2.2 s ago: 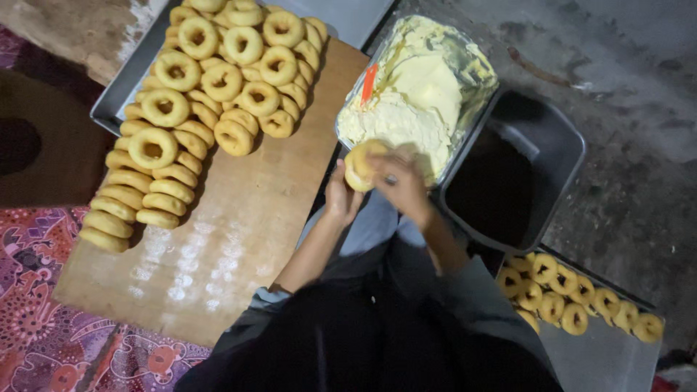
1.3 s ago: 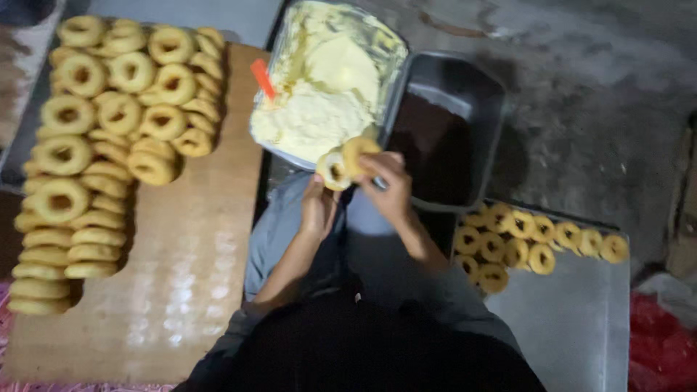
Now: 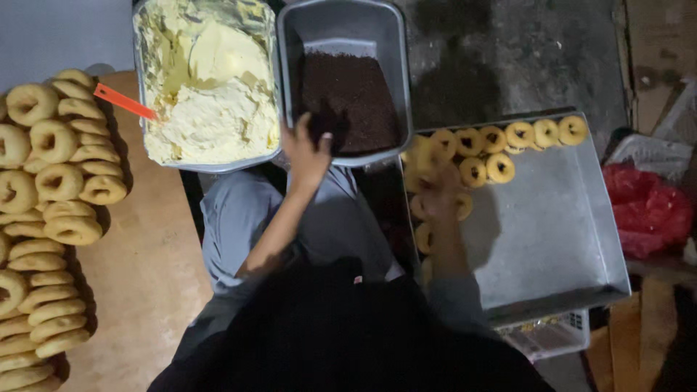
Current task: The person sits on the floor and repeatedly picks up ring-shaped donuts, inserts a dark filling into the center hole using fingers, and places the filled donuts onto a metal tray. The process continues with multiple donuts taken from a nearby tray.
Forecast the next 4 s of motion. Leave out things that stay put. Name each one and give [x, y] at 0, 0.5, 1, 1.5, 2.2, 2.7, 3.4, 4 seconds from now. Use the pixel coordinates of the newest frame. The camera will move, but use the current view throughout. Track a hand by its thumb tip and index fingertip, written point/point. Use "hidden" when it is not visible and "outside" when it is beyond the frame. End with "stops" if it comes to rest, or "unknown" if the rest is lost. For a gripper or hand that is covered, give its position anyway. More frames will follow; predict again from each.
ring donut: [425, 155] [466, 228] hidden hidden hidden hidden hidden hidden
ring donut: [62, 343] [62, 343] [33, 318] [197, 268] [232, 215] [210, 182] [209, 180] [255, 177]
ring donut: [58, 327] [58, 327] [32, 303] [183, 259] [220, 187] [191, 132] [194, 152] [250, 159]
left hand: [327, 136]/[304, 114] [230, 224]/[210, 215] [50, 294]/[17, 325] [193, 271]/[171, 275] [201, 212]/[222, 202] [181, 183]/[200, 168] [186, 190]/[195, 174] [234, 181]/[246, 167]
right hand: [430, 172]/[437, 154] [462, 238]/[468, 234] [427, 177]/[436, 170] [230, 271]/[222, 246] [225, 195]/[211, 180] [205, 157]/[189, 151] [206, 165]/[189, 148] [272, 174]/[264, 157]

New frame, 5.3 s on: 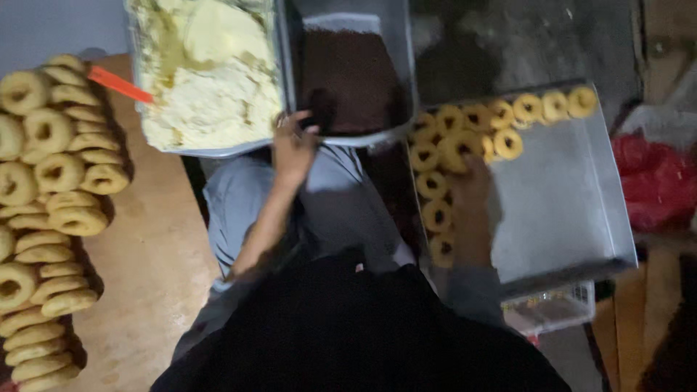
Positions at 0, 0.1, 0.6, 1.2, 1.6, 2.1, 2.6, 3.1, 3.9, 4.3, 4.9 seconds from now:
ring donut: [461, 157] [499, 200] hidden hidden hidden hidden hidden hidden hidden hidden hidden
ring donut: [461, 149] [501, 193] [476, 241] hidden hidden hidden hidden hidden hidden hidden [457, 257]
ring donut: [69, 302] [69, 302] [69, 302] [38, 299] [127, 273] [227, 224] [209, 174] [213, 177] [328, 117] [336, 109] [511, 142]
ring donut: [61, 287] [61, 287] [61, 287] [37, 280] [126, 263] [224, 206] [198, 143] [208, 112] [364, 109] [360, 105] [511, 135]
left hand: [313, 134]/[305, 119] [285, 153]/[277, 140] [227, 207]/[216, 202] [29, 296]/outside [116, 286]/[110, 294] [186, 221]/[194, 214] [167, 179]/[191, 163] [177, 184]/[196, 167] [318, 124]/[315, 116] [319, 107]/[333, 102] [316, 121]/[305, 102]
right hand: [467, 158]/[458, 152] [506, 201]/[504, 191] [479, 237]/[485, 237] [294, 143]/[287, 121] [232, 231]/[220, 217] [214, 224]/[200, 207] [199, 163]/[177, 150] [209, 151]/[189, 138] [369, 110]/[371, 97] [367, 115]/[364, 100] [502, 140]/[510, 138]

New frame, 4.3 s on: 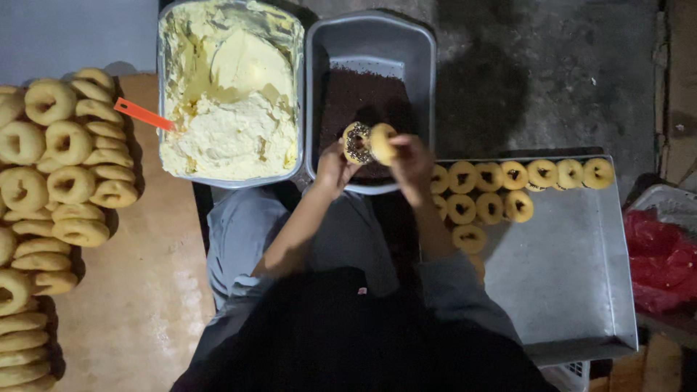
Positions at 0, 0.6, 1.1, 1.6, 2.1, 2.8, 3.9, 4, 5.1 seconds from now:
ring donut: [358, 143] [535, 199] hidden hidden hidden hidden hidden hidden hidden
ring donut: [383, 144] [531, 192] [539, 204] [531, 207] stops
ring donut: [27, 387] [27, 387] [27, 387] [27, 387] outside [229, 248] [209, 191] [211, 200] [311, 165]
ring donut: [21, 373] [21, 373] [21, 373] [21, 373] outside [223, 248] [197, 136] [173, 200] [354, 152]
left hand: [344, 140]/[357, 137] [340, 156]/[332, 137] [200, 247]/[188, 240] [9, 332]/outside outside [192, 247]/[218, 234] [185, 197]/[198, 184] [186, 198]/[207, 183] [301, 166]/[306, 165]
right hand: [390, 157]/[389, 142] [519, 196]/[527, 195] [543, 193]/[543, 200] [479, 178]/[490, 175] [383, 182]/[387, 176] [235, 255]/[223, 228] [215, 174]/[202, 163] [205, 205]/[191, 194] [348, 165]/[351, 158]

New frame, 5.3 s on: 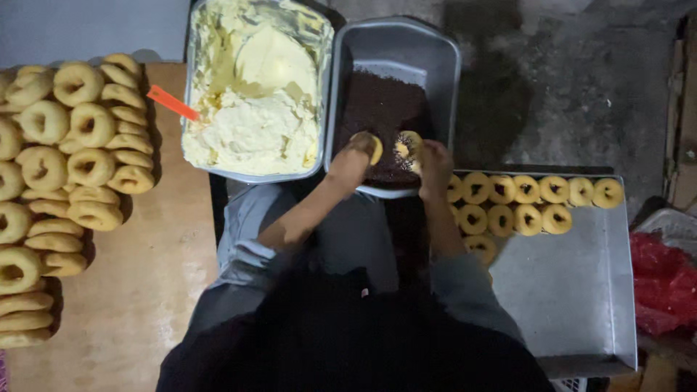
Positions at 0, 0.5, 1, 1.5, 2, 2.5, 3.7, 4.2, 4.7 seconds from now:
ring donut: [368, 148] [388, 151] [539, 261] hidden hidden hidden hidden hidden hidden
ring donut: [407, 150] [390, 142] [538, 254] [505, 250] [494, 253] stops
ring donut: [22, 338] [22, 338] [22, 338] [22, 338] [85, 312] [243, 234] [254, 195] [363, 154] [378, 150]
ring donut: [22, 321] [22, 321] [22, 321] [22, 321] [95, 300] [234, 237] [232, 191] [393, 155] [388, 144]
left hand: [370, 151]/[366, 135] [371, 149]/[384, 143] [252, 207]/[226, 190] [90, 311]/[49, 337] [73, 305]/[59, 325] [228, 219]/[235, 217] [233, 195]/[252, 178] [359, 163]/[357, 156] [363, 150]/[377, 143]
right hand: [425, 144]/[423, 141] [405, 146]/[426, 128] [557, 260]/[555, 255] [530, 243]/[541, 242] [359, 211]/[359, 201] [254, 261]/[255, 242] [265, 189]/[249, 177] [400, 154]/[402, 143] [388, 158]/[388, 143]

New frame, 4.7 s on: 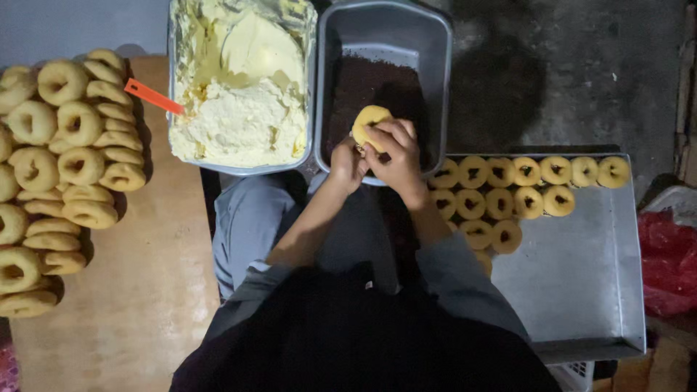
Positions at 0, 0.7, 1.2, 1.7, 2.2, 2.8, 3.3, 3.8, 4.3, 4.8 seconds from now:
ring donut: [368, 134] [615, 215] hidden hidden hidden hidden hidden hidden hidden hidden
ring donut: [372, 126] [608, 210] [568, 188] [572, 196] stops
ring donut: [36, 169] [36, 169] [36, 169] [36, 169] [44, 159] [209, 212] [210, 184] [218, 180] [336, 136] [352, 136]
ring donut: [81, 166] [81, 166] [81, 166] [60, 154] [49, 157] [190, 211] [154, 165] [182, 141] [372, 135] [354, 127]
left hand: [354, 134]/[369, 127] [318, 159]/[302, 139] [170, 251]/[145, 250] [74, 155]/[66, 170] [82, 150]/[59, 167] [197, 188]/[223, 181] [199, 182]/[213, 171] [207, 184]/[222, 168] [335, 146]/[331, 139] [342, 136]/[351, 128]
right hand: [377, 141]/[377, 126] [622, 204]/[622, 200] [563, 169]/[574, 165] [348, 125]/[348, 111] [286, 151]/[282, 138] [229, 203]/[223, 183] [220, 169]/[204, 162] [231, 151]/[218, 146] [381, 138]/[380, 127] [361, 150]/[358, 136]

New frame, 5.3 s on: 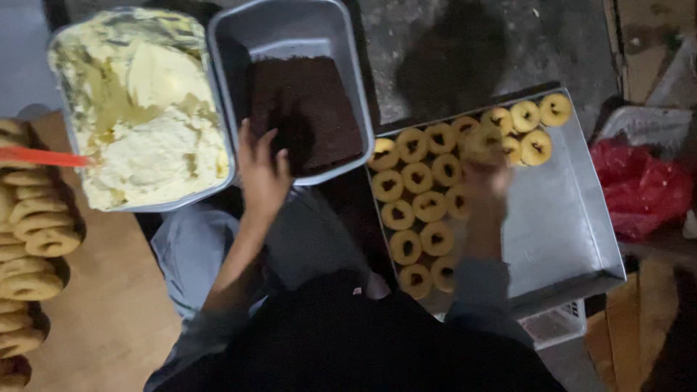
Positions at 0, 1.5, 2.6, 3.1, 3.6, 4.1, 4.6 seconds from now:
ring donut: [481, 143] [544, 142] stops
ring donut: [51, 242] [5, 239] [145, 220] [144, 217] [252, 159] [273, 136] [409, 141]
ring donut: [45, 223] [2, 227] [117, 212] [127, 155] [302, 121] [276, 126] [411, 133]
left hand: [282, 153]/[270, 131] [36, 216]/[9, 234] [123, 221]/[141, 203] [128, 226]/[140, 209] [246, 160]/[251, 155] [262, 136]/[275, 127] [277, 147]/[259, 122]
right hand: [503, 150]/[492, 141] [241, 159]/[238, 147] [142, 213]/[120, 203] [148, 188]/[129, 179] [299, 132]/[299, 121] [283, 142]/[272, 127] [434, 139]/[424, 130]

